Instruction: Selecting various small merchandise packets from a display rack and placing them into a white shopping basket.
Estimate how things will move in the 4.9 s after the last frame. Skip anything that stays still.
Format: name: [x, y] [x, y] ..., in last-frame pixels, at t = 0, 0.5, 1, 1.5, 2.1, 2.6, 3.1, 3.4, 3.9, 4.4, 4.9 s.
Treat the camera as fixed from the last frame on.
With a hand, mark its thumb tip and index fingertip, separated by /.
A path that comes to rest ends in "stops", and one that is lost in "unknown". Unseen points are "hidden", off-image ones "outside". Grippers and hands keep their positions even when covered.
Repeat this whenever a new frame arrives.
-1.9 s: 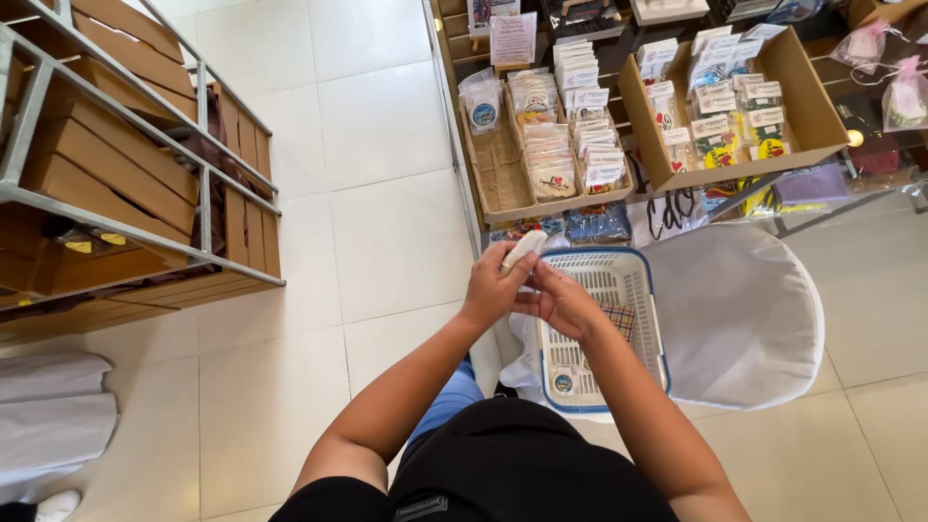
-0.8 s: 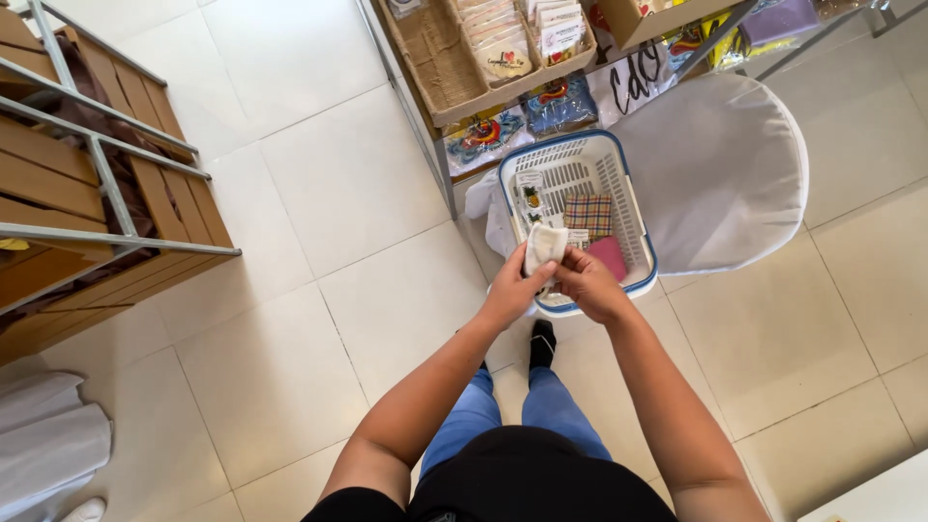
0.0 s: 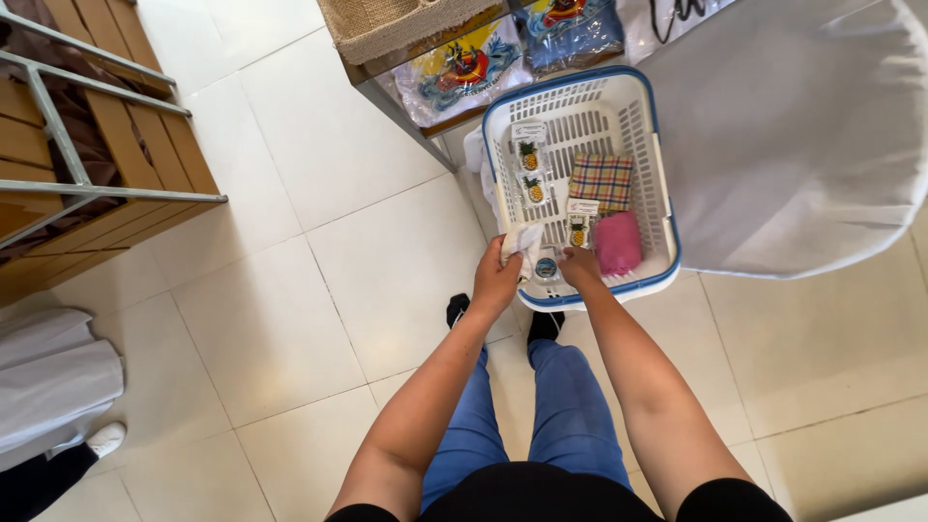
white cloth: [522, 244] [505, 249] [481, 262] [437, 336] [384, 333] [317, 341] [386, 344] [365, 334] [355, 306] [377, 273] [323, 298]
round blue souvenir in clear packet: [545, 268] [554, 257] [556, 276] [513, 348] [468, 382] [407, 408] [418, 360] [423, 336] [407, 364] [371, 371] [299, 342]
round blue souvenir in clear packet: hidden hidden hidden hidden [536, 339] [498, 363] [476, 330] [500, 314] [501, 310] [452, 326] [390, 315]
left hand: [521, 255]/[519, 238] [504, 260]/[504, 244] [480, 276]/[478, 252] [472, 371]/[457, 329] [418, 361]/[401, 319] [356, 366]/[336, 335] [378, 375]/[405, 348] [341, 341]/[367, 331] [354, 305]/[365, 285] [375, 302]/[382, 275] [289, 282]/[319, 261]
right hand: [556, 261]/[564, 252] [567, 251]/[570, 251] [584, 256]/[589, 256] [537, 293]/[540, 268] [541, 308]/[516, 291] [476, 341]/[475, 314] [458, 303]/[461, 291] [481, 287]/[490, 278] [460, 307]/[473, 279] [404, 332]/[421, 298] [346, 312]/[372, 293]

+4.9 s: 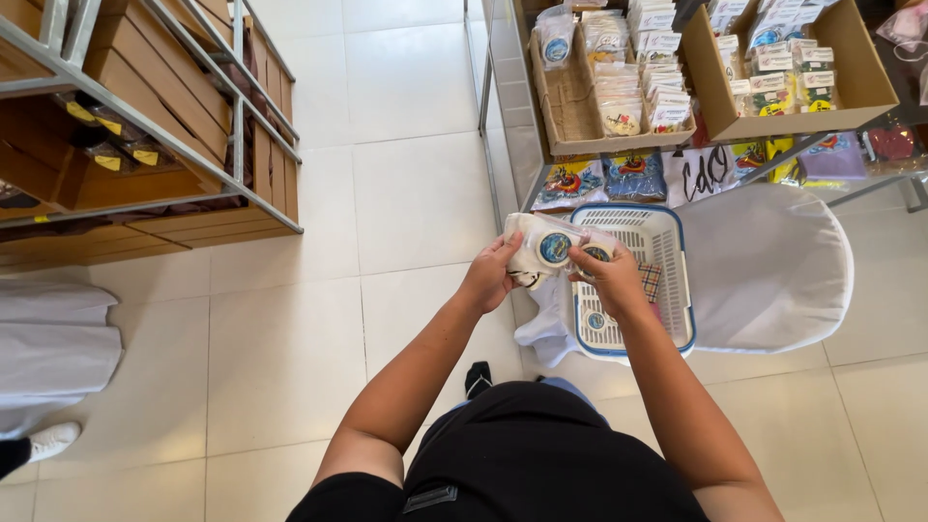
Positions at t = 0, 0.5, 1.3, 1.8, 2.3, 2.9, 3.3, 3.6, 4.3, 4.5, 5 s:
white cloth: [523, 252] [519, 191] [534, 100] [531, 84] [530, 77] [531, 87] [532, 89] [533, 90] [528, 90] [529, 89] [528, 82]
round blue souvenir in clear packet: [554, 248] [573, 181] [568, 80] [558, 73] [564, 69] [566, 73] [563, 79] [563, 75] stops
round blue souvenir in clear packet: [594, 255] [613, 187] [600, 76] [584, 64] [597, 58] [591, 69] [582, 69] [584, 68] [571, 96] [566, 101] [569, 90]
left hand: [518, 232]/[524, 232] [520, 165]/[515, 152] [541, 69]/[542, 76] [537, 57]/[539, 65] [536, 47]/[540, 55] [537, 57]/[541, 65] [537, 60]/[542, 68] [539, 61]/[543, 70] [534, 61]/[537, 70] [533, 62]/[537, 69] [534, 54]/[538, 62]
right hand: [568, 248]/[582, 243] [588, 179]/[599, 175] [580, 75]/[589, 66] [569, 69]/[574, 62] [584, 51]/[588, 51] [578, 67]/[581, 64] [572, 70]/[576, 70] [575, 69]/[573, 69] [572, 71]/[575, 80] [567, 74]/[572, 84] [567, 67]/[578, 69]

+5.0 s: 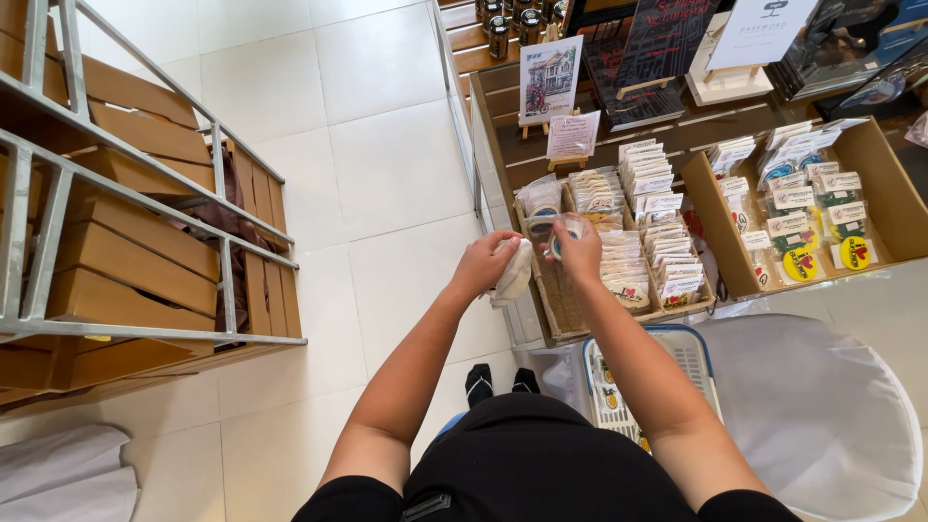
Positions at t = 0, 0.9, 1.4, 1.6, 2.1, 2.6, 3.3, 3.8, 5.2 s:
white cloth: [513, 270] [495, 231] [573, 272] [566, 273] [590, 347] [542, 313] [531, 251] [531, 244] [534, 211]
round blue souvenir in clear packet: [542, 220] [542, 220] [542, 220] [542, 220] [542, 220] [542, 220] hidden hidden [557, 193]
round blue souvenir in clear packet: [561, 241] [558, 257] [601, 276] [618, 298] [621, 332] [609, 291] [560, 226] stops
left hand: [517, 243]/[522, 241] [499, 244]/[496, 220] [554, 289]/[578, 274] [551, 271]/[555, 250] [590, 338]/[596, 310] [519, 280]/[526, 280] [534, 224]/[536, 222] [535, 217]/[535, 214] [540, 178]/[543, 175]
right hand: [556, 220]/[568, 213] [558, 267]/[568, 248] [603, 287]/[605, 265] [631, 291]/[631, 282] [634, 336]/[644, 325] [618, 296]/[626, 283] [570, 228]/[579, 225] [572, 222]/[574, 215] [570, 210]/[565, 203]

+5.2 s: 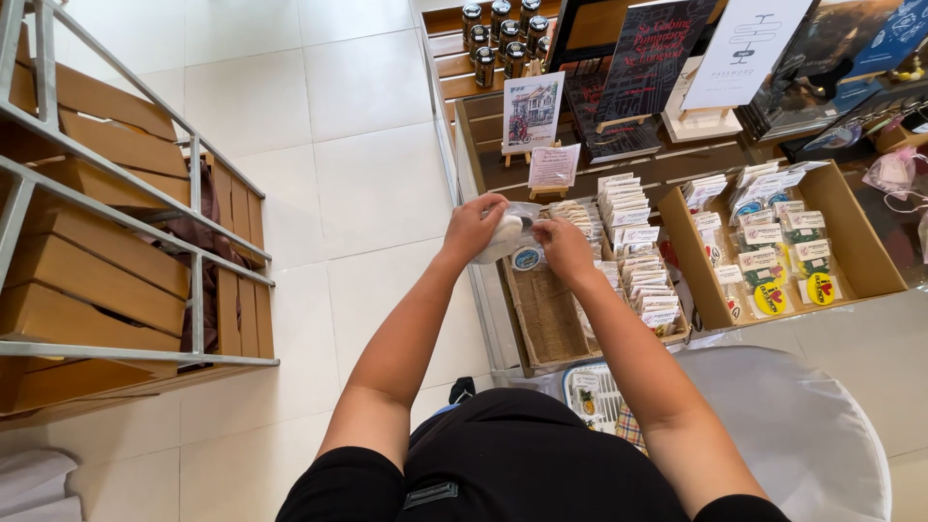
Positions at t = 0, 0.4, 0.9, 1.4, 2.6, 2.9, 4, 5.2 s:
white cloth: [499, 239] [494, 256] [516, 348] [525, 384] [504, 311] [482, 272] [492, 246] [514, 356]
round blue souvenir in clear packet: [523, 222] [529, 234] [549, 294] [562, 359] [532, 281] [506, 240] [516, 217] hidden
left hand: [504, 207]/[509, 204] [506, 218]/[513, 216] [531, 308]/[542, 290] [535, 341]/[541, 341] [518, 285]/[519, 274] [492, 242]/[491, 240] [502, 215]/[502, 213] [511, 319]/[514, 310]
right hand: [536, 239]/[531, 232] [524, 242]/[530, 202] [552, 284]/[557, 277] [570, 348]/[579, 332] [539, 270]/[536, 266] [536, 231]/[529, 218] [524, 242]/[523, 238] [552, 330]/[544, 319]

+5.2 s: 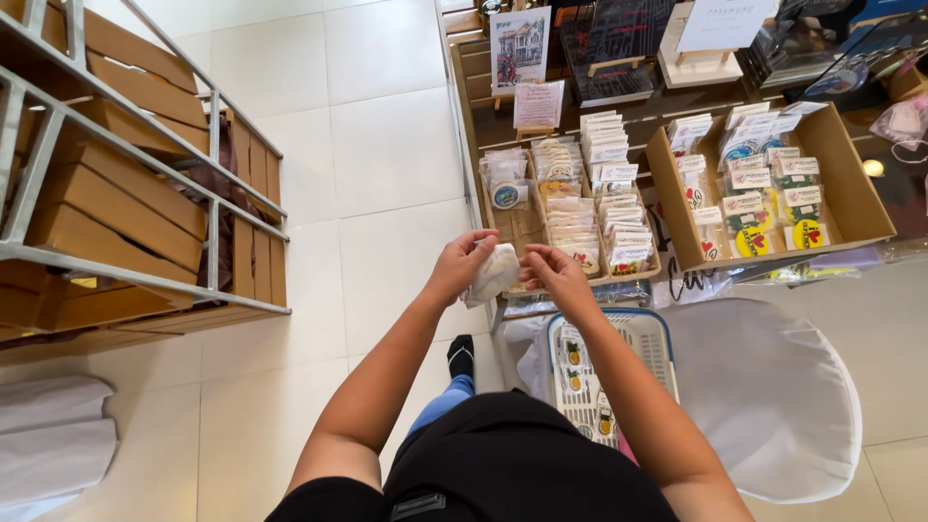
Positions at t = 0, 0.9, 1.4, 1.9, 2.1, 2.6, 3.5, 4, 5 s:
white cloth: [493, 274] [556, 455] [567, 477] [571, 449] [568, 442] [564, 439] outside [636, 482] [474, 378]
round blue souvenir in clear packet: [584, 431] [584, 431] [584, 431] [584, 431] [584, 431] [613, 448] [697, 498] outside [497, 403]
left hand: [491, 237]/[497, 233] [561, 472]/[557, 432] [570, 472]/[565, 445] [575, 444]/[566, 428] [573, 438]/[565, 423] [569, 440]/[562, 424] outside [628, 494]/[630, 467] [471, 381]/[477, 353]
right hand: [532, 254]/[527, 246] [567, 457]/[573, 441] [640, 484]/[643, 470] [576, 433]/[578, 423] [566, 428]/[569, 411] [562, 424]/[565, 418] [686, 501]/[680, 494] outside/[677, 521] [508, 400]/[519, 392]

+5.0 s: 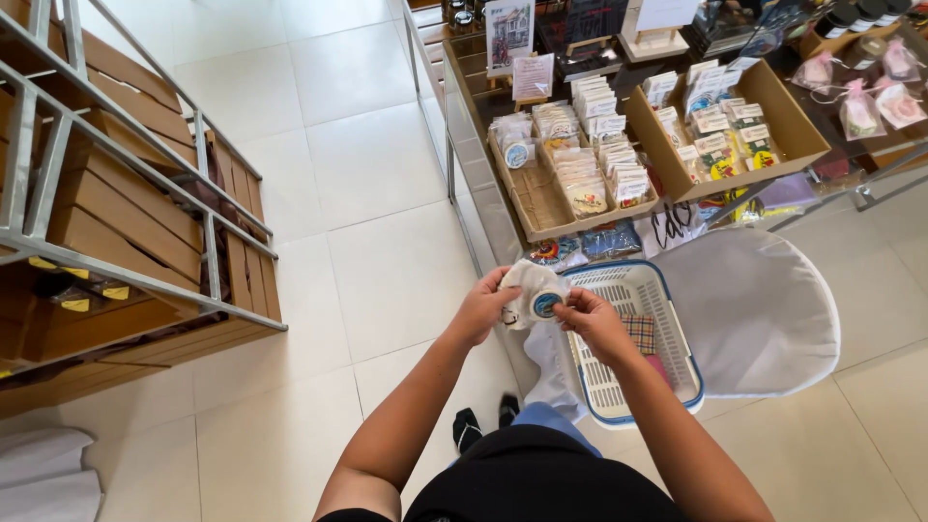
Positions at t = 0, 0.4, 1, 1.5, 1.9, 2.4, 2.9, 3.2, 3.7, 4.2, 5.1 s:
white cloth: [522, 290] [491, 215] [496, 162] [493, 161] [493, 171] [492, 172] [492, 174] [483, 195] [498, 262] [581, 335] [667, 351]
round blue souvenir in clear packet: [547, 304] [548, 212] [516, 172] [512, 174] [515, 171] stops
left hand: [521, 291]/[521, 269] [489, 204]/[483, 192] [496, 157]/[492, 141] [492, 157]/[489, 139] [490, 166]/[487, 149] [489, 168]/[488, 152] [490, 170]/[488, 152] [478, 190]/[477, 171] [498, 258]/[491, 243] [596, 339]/[588, 324] [681, 360]/[666, 349]
right hand: [553, 307]/[561, 299] [557, 214]/[561, 208] [525, 176]/[526, 170] [522, 175]/[520, 161] [527, 167]/[529, 141] [523, 174]/[521, 146] [530, 169]/[527, 143] [542, 173]/[544, 148] [534, 260]/[533, 248] [595, 344]/[597, 323] [677, 390]/[675, 385]

